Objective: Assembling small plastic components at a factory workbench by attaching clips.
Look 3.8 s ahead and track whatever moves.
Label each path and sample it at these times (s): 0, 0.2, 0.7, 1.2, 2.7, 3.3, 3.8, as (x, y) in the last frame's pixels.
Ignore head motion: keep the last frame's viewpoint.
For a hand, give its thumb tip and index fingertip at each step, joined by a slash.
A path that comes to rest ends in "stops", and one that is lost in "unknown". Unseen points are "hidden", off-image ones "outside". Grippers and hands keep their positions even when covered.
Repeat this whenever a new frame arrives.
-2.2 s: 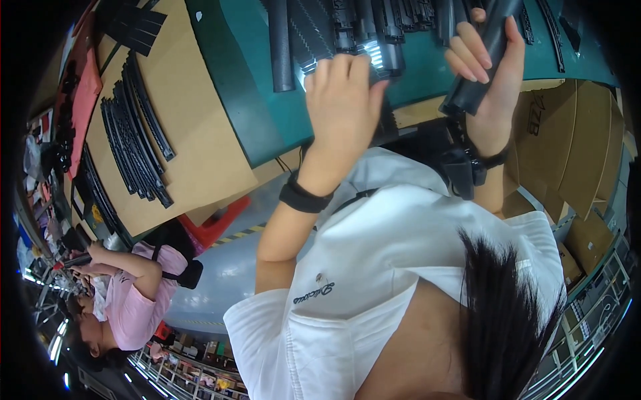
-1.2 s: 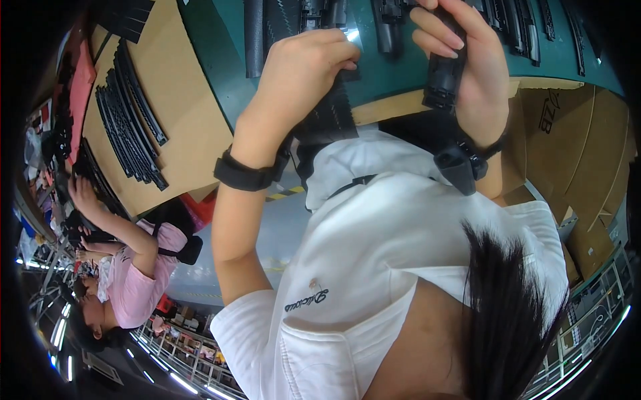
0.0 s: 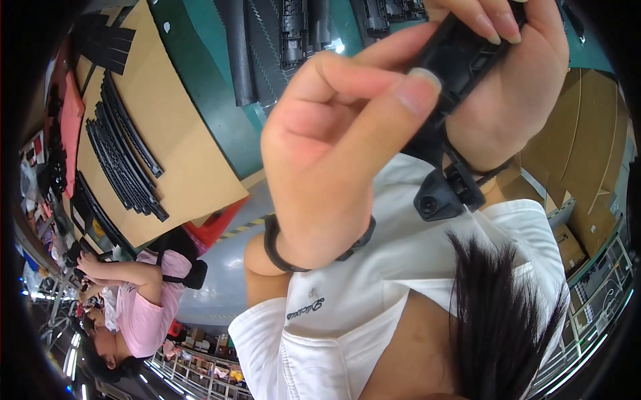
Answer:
long black plastic trim piece: (469, 48) (472, 51) (470, 57) (475, 56) (452, 45) (458, 49) (461, 52)
left hand: (408, 94)/(413, 97) (408, 89)/(414, 103) (404, 91)/(407, 108) (400, 98)/(404, 99) (354, 60)/(308, 27) (350, 40)/(324, 18) (328, 93)/(340, 85)

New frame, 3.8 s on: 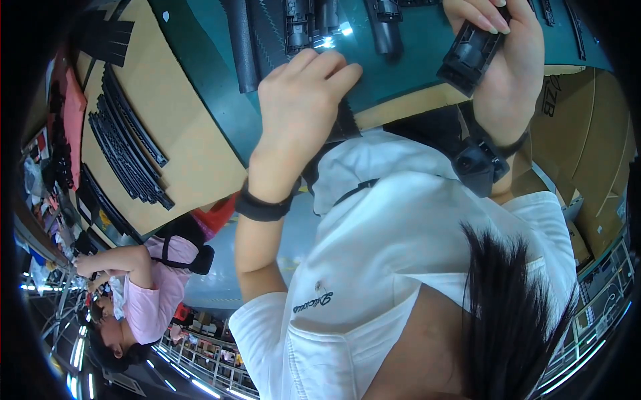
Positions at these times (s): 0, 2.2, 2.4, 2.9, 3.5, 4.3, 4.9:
long black plastic trim piece: (479, 42) (514, 48) (508, 47) (485, 25) (439, 2) (456, 18) (117, 106)
left hand: (336, 79)/(349, 71) (450, 79)/(452, 80) (450, 81)/(441, 73) (407, 47)/(380, 26) (406, 49)/(348, 30) (402, 47)/(358, 52) (154, 116)/(155, 113)

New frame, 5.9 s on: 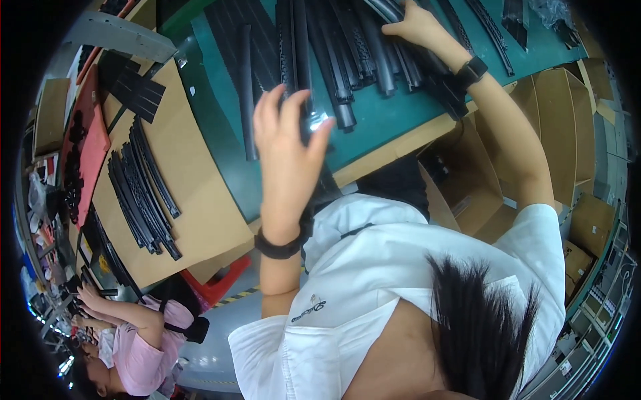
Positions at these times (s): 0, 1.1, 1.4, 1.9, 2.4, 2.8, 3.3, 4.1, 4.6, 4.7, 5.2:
bunch of black plastic trim pieces: (389, 12) (322, 90) (309, 90) (305, 82) (268, 108) (262, 119) (274, 136) (312, 115) (327, 125) (330, 125) (336, 120)
left hand: (322, 120)/(302, 95) (338, 127)/(314, 95) (334, 119)/(329, 98) (314, 114)/(319, 108) (241, 104)/(286, 96) (212, 116)/(274, 89) (289, 160)/(324, 145) (315, 114)/(337, 114) (299, 110)/(351, 133) (312, 114)/(352, 135) (327, 109)/(368, 138)
right hand: (385, 32)/(408, 13) (322, 72)/(303, 75) (326, 61)/(289, 39) (314, 52)/(329, 34) (360, 80)/(352, 43) (379, 84)/(369, 63) (387, 27)/(384, 17) (319, 74)/(310, 62) (303, 79)/(302, 77) (308, 82)/(309, 76) (315, 71)/(308, 75)

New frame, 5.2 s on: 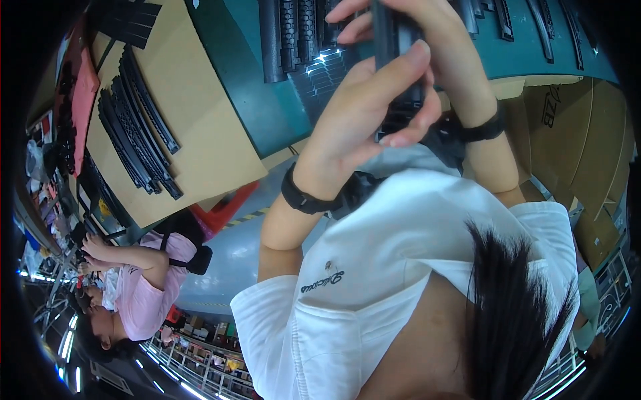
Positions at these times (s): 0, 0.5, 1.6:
bunch of black plastic trim pieces: (399, 45) (481, 77) (510, 66)
left hand: (390, 28)/(436, 79) (417, 105)/(417, 99) (444, 70)/(444, 61)
right hand: outside (508, 6)/(485, 8) unknown

